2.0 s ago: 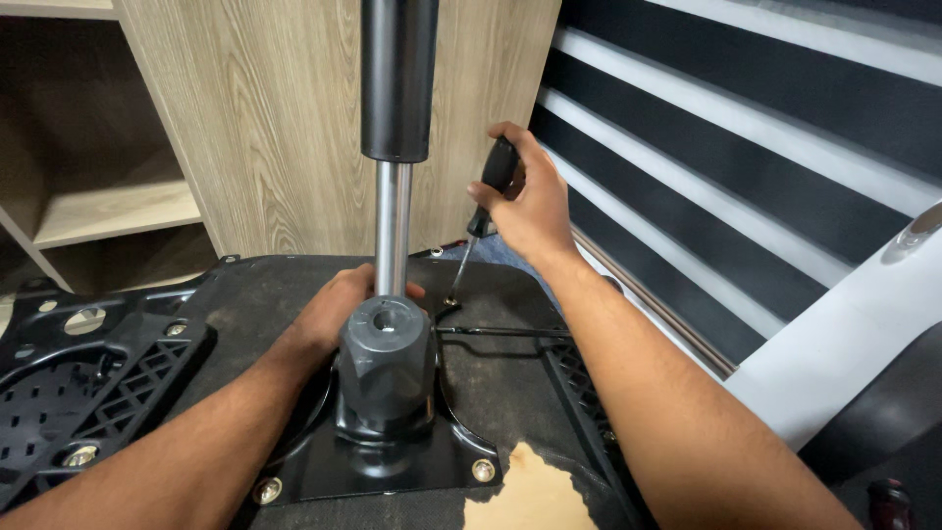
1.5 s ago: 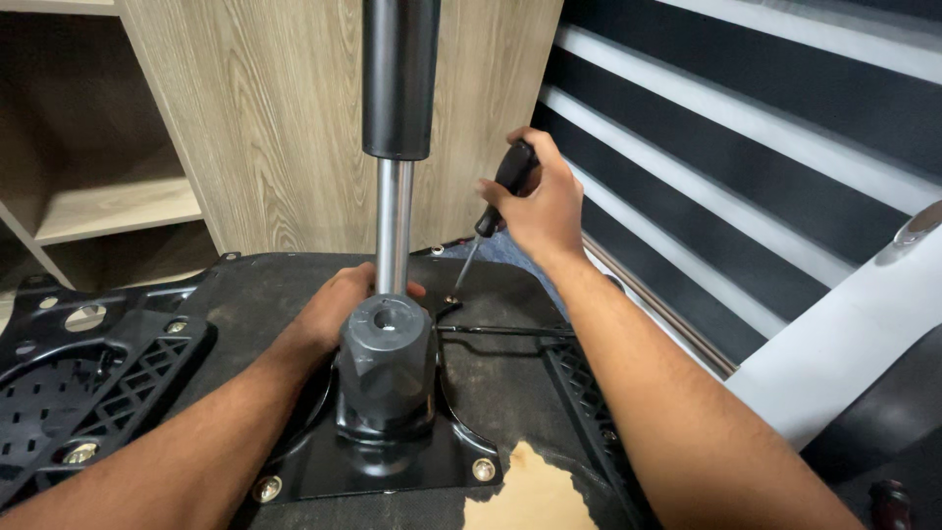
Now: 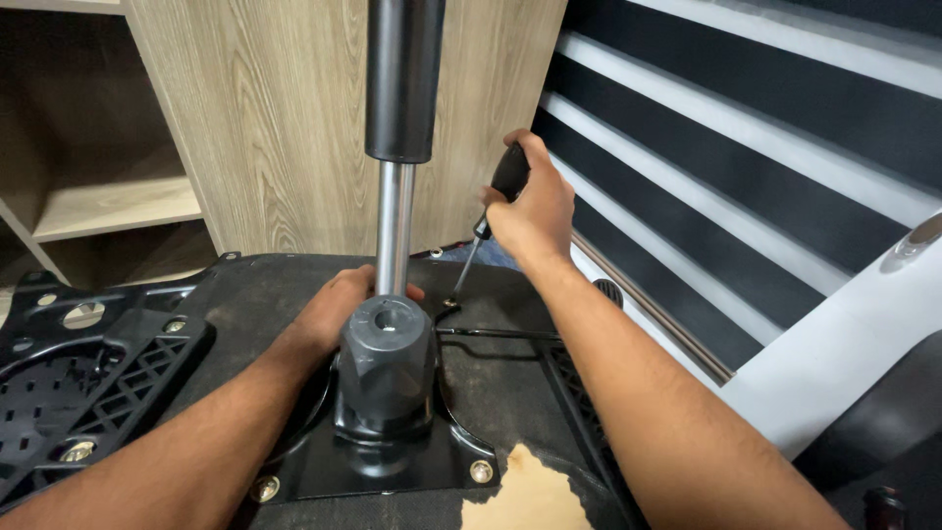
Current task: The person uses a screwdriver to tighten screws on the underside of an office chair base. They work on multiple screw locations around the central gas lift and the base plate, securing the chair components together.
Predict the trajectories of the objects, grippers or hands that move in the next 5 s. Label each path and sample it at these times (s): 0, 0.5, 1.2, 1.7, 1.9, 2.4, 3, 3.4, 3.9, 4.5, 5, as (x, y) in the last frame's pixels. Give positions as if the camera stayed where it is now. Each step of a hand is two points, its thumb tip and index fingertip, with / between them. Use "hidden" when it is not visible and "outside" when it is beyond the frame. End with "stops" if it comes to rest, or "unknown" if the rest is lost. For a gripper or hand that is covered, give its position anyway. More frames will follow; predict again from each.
black-handled screwdriver: (493, 209) (503, 214) (497, 211) (489, 206) (493, 209) (486, 206) (486, 208) (482, 205) (498, 210) (850, 323) (897, 502)
left hand: (400, 293)/(409, 296) (396, 287)/(407, 296) (396, 283)/(408, 295) (391, 275)/(412, 295) (402, 293)/(411, 295) (392, 281)/(407, 293) (381, 275)/(409, 295) (377, 274)/(411, 299) (375, 276)/(391, 306) (360, 238)/(403, 243) (380, 190)/(412, 190)
right hand: (482, 193)/(511, 138) (496, 198)/(518, 141) (488, 196)/(511, 136) (478, 194)/(496, 134) (482, 193)/(508, 141) (475, 195)/(495, 127) (476, 196)/(501, 133) (471, 197)/(490, 134) (489, 194)/(525, 141) (819, 260)/(867, 207) (870, 451)/(915, 404)

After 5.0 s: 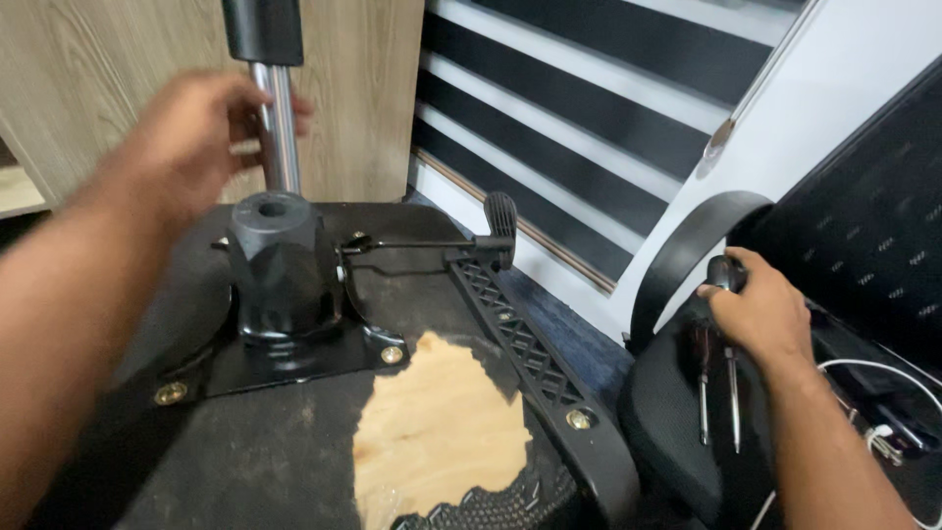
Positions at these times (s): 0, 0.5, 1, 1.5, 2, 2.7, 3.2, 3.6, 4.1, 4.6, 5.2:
black-handled screwdriver: (727, 324) (727, 321) (706, 213) (685, 236) (684, 245) (688, 246) (693, 252) (693, 249) (696, 252) (696, 249) (699, 258)
left hand: (265, 91)/(298, 97) (391, 52)/(369, 60) (565, 419)/(590, 387) (579, 405)/(589, 396) (580, 413)/(589, 401) (607, 401)/(593, 401) (597, 416)/(606, 414) (598, 416)/(609, 417) stops
right hand: (706, 290)/(733, 250) (724, 268)/(749, 244) (795, 139)/(781, 76) (812, 116)/(707, 124) (816, 105)/(712, 108) (780, 136)/(730, 123) (698, 181)/(751, 103) (704, 190)/(752, 98) (698, 198)/(761, 106) (701, 191)/(760, 103) (697, 189)/(762, 122)

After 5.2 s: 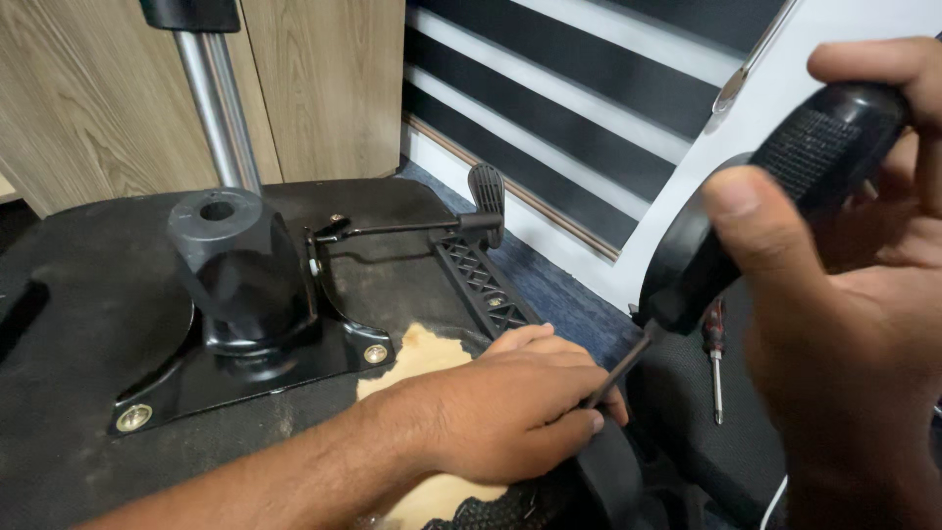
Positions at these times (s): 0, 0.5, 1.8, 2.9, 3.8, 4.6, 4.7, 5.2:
black-handled screwdriver: (717, 258) (705, 262) (696, 240) (699, 245) (608, 248) (617, 245) (612, 248) (593, 266)
left hand: (592, 426)/(616, 426) (613, 488)/(618, 418) (593, 426)/(613, 417) (580, 430)/(615, 414) (583, 430)/(608, 414) (578, 429)/(616, 419) (579, 429)/(611, 421) (566, 416)/(566, 423)
right hand: (715, 170)/(801, 76) (690, 185)/(788, 53) (674, 171)/(755, 39) (675, 177)/(772, 63) (581, 227)/(615, 60) (587, 206)/(617, 36) (582, 209)/(606, 43) (532, 236)/(569, 103)

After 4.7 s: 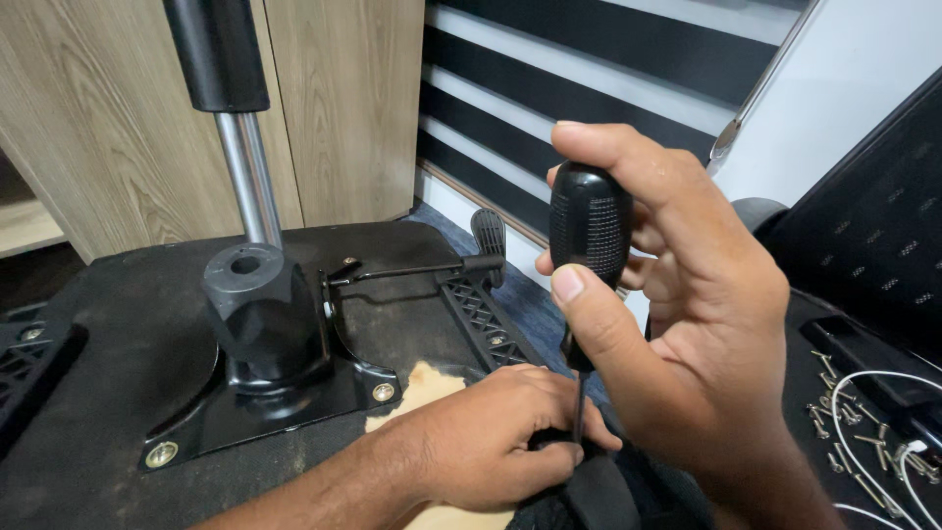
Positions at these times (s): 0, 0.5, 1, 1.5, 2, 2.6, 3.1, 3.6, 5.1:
black-handled screwdriver: (584, 297) (574, 311) (601, 297) (629, 291) (623, 308) (627, 306) (625, 308) (636, 307) (611, 302)
left hand: (572, 458)/(603, 451) (562, 446)/(563, 453) (582, 454)/(593, 449) (576, 464)/(590, 452) (559, 465)/(576, 456) stops
right hand: (560, 264)/(574, 137) (523, 283)/(549, 177) (613, 278)/(618, 163) (627, 264)/(665, 162) (608, 269)/(637, 173) (630, 290)/(665, 172) (645, 272)/(666, 181) (649, 271)/(678, 173) (573, 253)/(629, 160)

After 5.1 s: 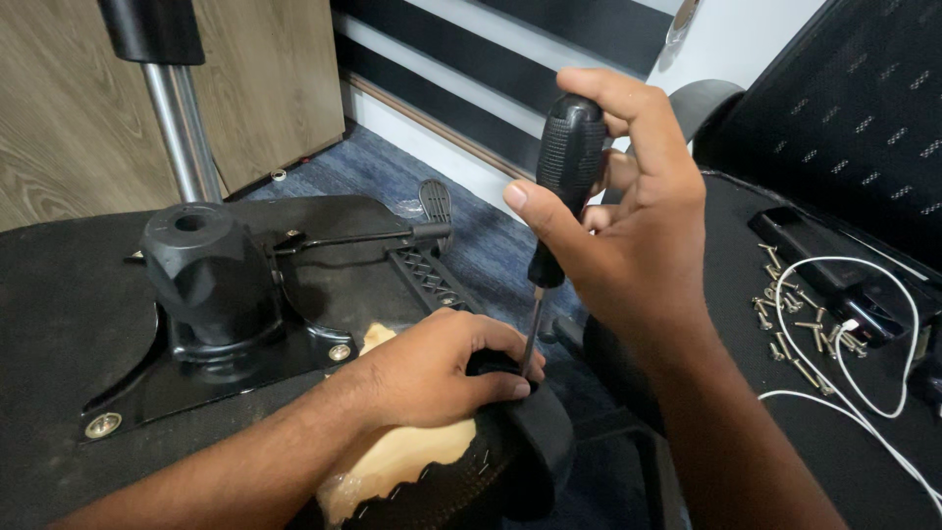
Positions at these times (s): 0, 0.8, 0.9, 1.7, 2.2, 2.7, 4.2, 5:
black-handled screwdriver: (555, 228) (559, 233) (558, 234) (560, 253) (554, 264) (552, 272) (562, 265) (580, 269)
left hand: (525, 394)/(537, 376) (519, 385)/(523, 384) (518, 385)/(526, 381) (512, 393)/(529, 396) (512, 400)/(519, 404) (501, 413)/(511, 413) (527, 427)/(535, 393) (530, 412)/(529, 394)
right hand: (515, 182)/(565, 78) (520, 184)/(581, 78) (542, 189)/(588, 81) (549, 217)/(603, 68) (553, 229)/(597, 87) (541, 243)/(592, 100) (559, 227)/(612, 119) (566, 196)/(609, 109)

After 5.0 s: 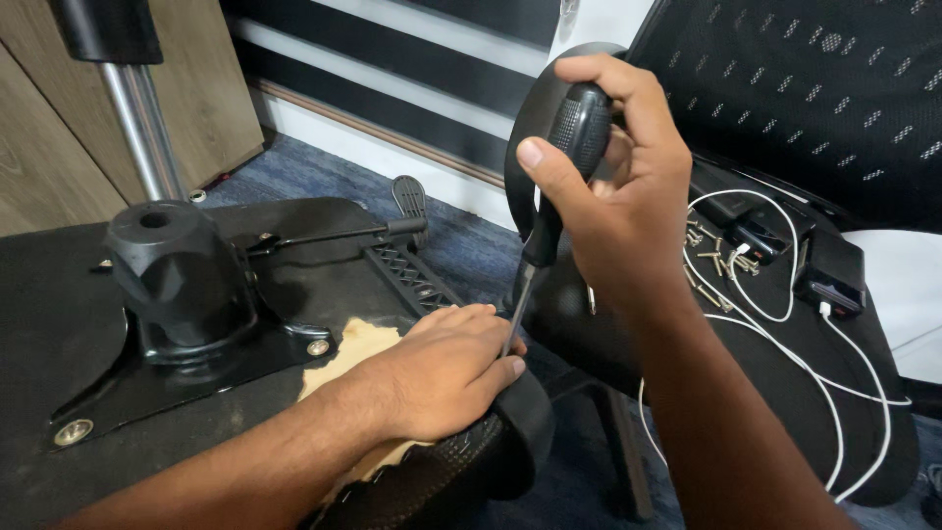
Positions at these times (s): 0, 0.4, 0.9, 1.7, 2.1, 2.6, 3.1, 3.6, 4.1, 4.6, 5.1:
black-handled screwdriver: (551, 216) (540, 213) (540, 214) (538, 213) (546, 214) (539, 214) (541, 216) (543, 216) (527, 216) (538, 216) (539, 216)
right hand: (533, 150)/(564, 70) (531, 145)/(548, 75) (526, 142)/(550, 71) (566, 147)/(564, 70) (565, 134)/(559, 76) (556, 137)/(552, 73) (568, 137)/(551, 71) (551, 145)/(552, 77) (536, 154)/(548, 86) (564, 147)/(552, 75) (554, 139)/(549, 73)

